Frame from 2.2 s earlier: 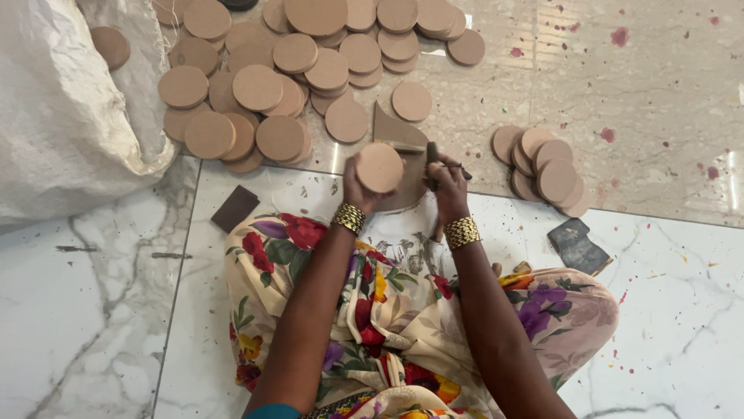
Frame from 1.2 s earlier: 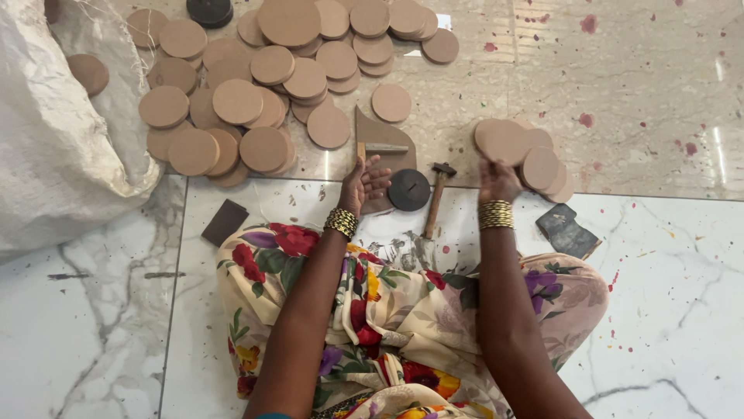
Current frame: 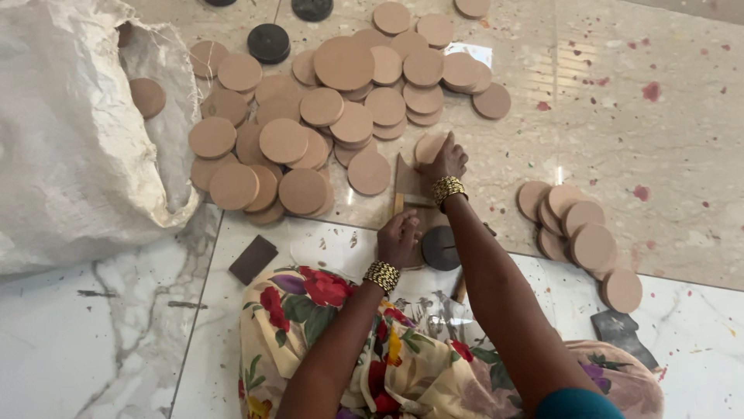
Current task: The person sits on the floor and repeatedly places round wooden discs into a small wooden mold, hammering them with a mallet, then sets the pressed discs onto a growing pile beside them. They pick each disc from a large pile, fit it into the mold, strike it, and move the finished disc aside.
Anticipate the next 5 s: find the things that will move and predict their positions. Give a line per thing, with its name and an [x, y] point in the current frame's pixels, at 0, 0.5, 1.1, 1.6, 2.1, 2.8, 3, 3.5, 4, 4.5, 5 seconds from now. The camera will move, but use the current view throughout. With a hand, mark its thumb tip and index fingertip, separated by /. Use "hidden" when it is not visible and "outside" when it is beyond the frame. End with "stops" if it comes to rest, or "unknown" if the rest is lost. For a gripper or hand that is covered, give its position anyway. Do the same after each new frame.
round tan wooden disc: [432, 151] [426, 197] [416, 214] [422, 221] [418, 220] hidden hidden hidden hidden hidden hidden
black round template disc with center nail: [442, 248] [442, 248] [442, 240] [447, 225] [439, 221] [429, 232] stops
left hand: [415, 220]/[415, 211] [415, 209]/[414, 203] [409, 209]/[395, 200] [397, 209]/[396, 199] [393, 218]/[394, 185] [404, 221]/[408, 199] [407, 220]/[412, 201] [417, 228]/[417, 204] [418, 224]/[422, 208] [431, 220]/[434, 211] [436, 218]/[434, 212]
right hand: [412, 164]/[455, 123] [434, 183]/[434, 170] [428, 253]/[444, 205] [437, 230]/[455, 197] [432, 229]/[446, 199] [420, 244]/[438, 204] [445, 232]/[454, 204] [442, 235]/[448, 209] [434, 222]/[432, 216] [428, 216]/[430, 210] [455, 214]/[452, 203]

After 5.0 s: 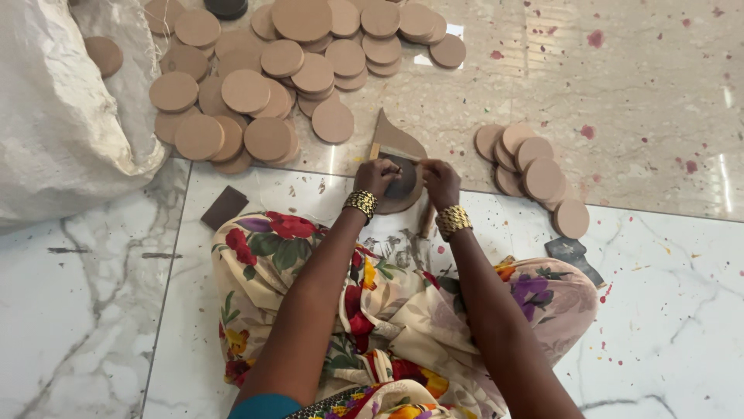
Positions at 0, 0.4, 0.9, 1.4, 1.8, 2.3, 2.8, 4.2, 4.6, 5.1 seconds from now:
small wooden-handled hammer: [431, 203] [431, 203] [431, 203] [431, 203] [431, 202] [434, 197] [436, 198] [434, 185] [425, 194] [425, 194]
left hand: [404, 171]/[403, 165] [403, 171]/[402, 166] [403, 171]/[406, 160] [406, 172]/[404, 167] [406, 173]/[402, 166] [406, 170]/[403, 164] [407, 171]/[403, 166] [399, 158]/[400, 148] [375, 147]/[379, 133] [371, 151]/[382, 138]
right hand: [421, 164]/[418, 154] [397, 166]/[397, 156] [401, 164]/[402, 158] [411, 184]/[414, 174] [411, 181]/[410, 168] [425, 192]/[424, 200] [429, 197]/[422, 205] [431, 180]/[425, 181] [387, 179]/[410, 132] [379, 194]/[411, 140]

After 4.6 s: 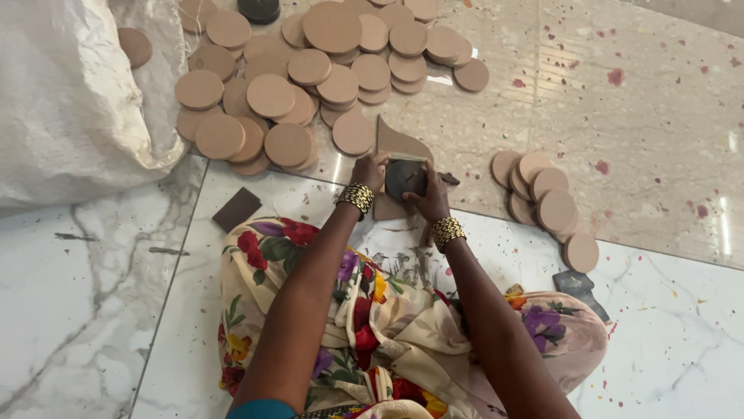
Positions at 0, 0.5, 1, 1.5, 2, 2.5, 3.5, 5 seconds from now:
small wooden-handled hammer: [436, 211] [436, 211] [436, 211] [436, 211] [436, 211] [436, 211] [436, 211] [450, 191]
left hand: [389, 159]/[395, 146] [385, 162]/[397, 151] [377, 166]/[377, 145] [388, 174]/[390, 147] [393, 191]/[400, 167] [393, 193]/[406, 159] [395, 202]/[405, 169] [414, 186]/[410, 180]
right hand: [398, 192]/[426, 148] [389, 206]/[426, 156] [383, 202]/[425, 160] [383, 208]/[426, 159] [400, 209]/[423, 165] [401, 209]/[421, 165] [396, 204]/[409, 167] [447, 212]/[450, 197]

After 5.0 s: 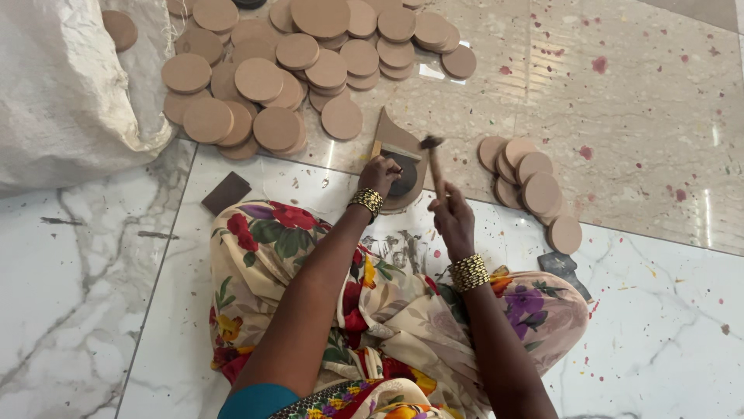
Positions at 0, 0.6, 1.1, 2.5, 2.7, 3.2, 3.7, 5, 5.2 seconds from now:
black round template disc with center nail: [398, 176] [397, 176] [397, 159] [398, 160] [396, 161] [398, 161] [398, 160] [402, 153] [410, 168]
small wooden-handled hammer: [438, 176] [427, 203] [425, 186] [433, 159] [421, 170] [454, 160] [452, 188] [447, 189] [447, 189]
wooden mold board with L-shaped guide: [399, 159] [399, 159] [399, 159] [399, 159] [399, 159] [399, 159] [399, 159] [397, 142] [398, 143]
left hand: [404, 173]/[400, 167] [404, 174]/[400, 167] [404, 158]/[402, 151] [404, 158]/[401, 152] [404, 157]/[401, 152] [405, 157]/[402, 151] [404, 159]/[402, 150] [375, 171]/[375, 143] [386, 156]/[387, 144]
right hand: [436, 197]/[439, 182] [417, 199]/[402, 202] [414, 180]/[404, 185] [432, 181]/[438, 162] [425, 184]/[428, 163] [452, 180]/[461, 161] [450, 184]/[458, 176] [382, 166]/[415, 133] [392, 184]/[425, 151]

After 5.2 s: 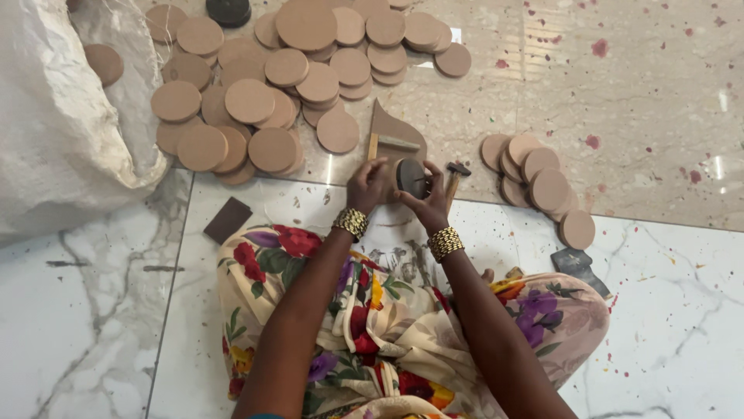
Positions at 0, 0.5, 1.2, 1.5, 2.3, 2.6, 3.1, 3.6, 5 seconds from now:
round tan wooden disc: [393, 179] [385, 188] [379, 183] [382, 186] [556, 199] [585, 247] stops
round tan wooden disc: [337, 132] [337, 132] [337, 132] [337, 132] [337, 132] [337, 132] [339, 134] [329, 150] [396, 175]
black round template disc with center nail: [412, 178] [397, 186] [423, 187] [420, 192] [418, 195] [418, 195] [418, 195] [418, 195] [433, 179]
left hand: [386, 165]/[386, 152] [381, 166]/[400, 163] [348, 157]/[393, 155] [357, 160]/[394, 161] [378, 165]/[389, 167] [368, 162]/[372, 158] [314, 145]/[310, 136] [327, 146]/[325, 141] [371, 182]/[369, 148]
right hand: [394, 194]/[425, 157] [388, 208]/[411, 166] [405, 195]/[429, 179] [414, 185]/[428, 163] [536, 181]/[529, 171] [449, 167]/[447, 161] [346, 138]/[351, 108] [337, 140]/[343, 117] [411, 195]/[441, 162]

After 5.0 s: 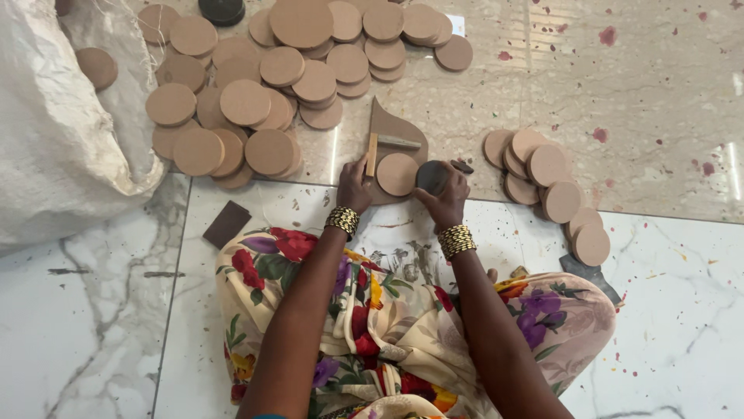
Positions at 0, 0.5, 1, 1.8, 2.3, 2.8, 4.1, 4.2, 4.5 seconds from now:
round tan wooden disc: [396, 173] [397, 173] [398, 174] [403, 209] [400, 200] [400, 200] hidden hidden hidden
black round template disc with center nail: [434, 178] [433, 177] [434, 185] [421, 172] [402, 182] [410, 192] [406, 184] stops
wooden mold board with L-shaped guide: [398, 151] [398, 152] [398, 152] [413, 182] [407, 168] stops
left hand: [371, 180]/[369, 146] [383, 170]/[365, 146] [385, 175]/[379, 157] [392, 186]/[387, 168] [383, 183]/[376, 165] [379, 176]/[378, 163] [382, 175]/[378, 159] [381, 179]/[381, 164] [384, 183]/[380, 173]
right hand: [413, 193]/[443, 159] [413, 190]/[439, 160] [416, 203]/[438, 169] [403, 185]/[424, 165] [395, 189]/[406, 170] [418, 187]/[420, 180] [416, 192]/[432, 163] [399, 207]/[427, 162] [399, 209]/[430, 164]

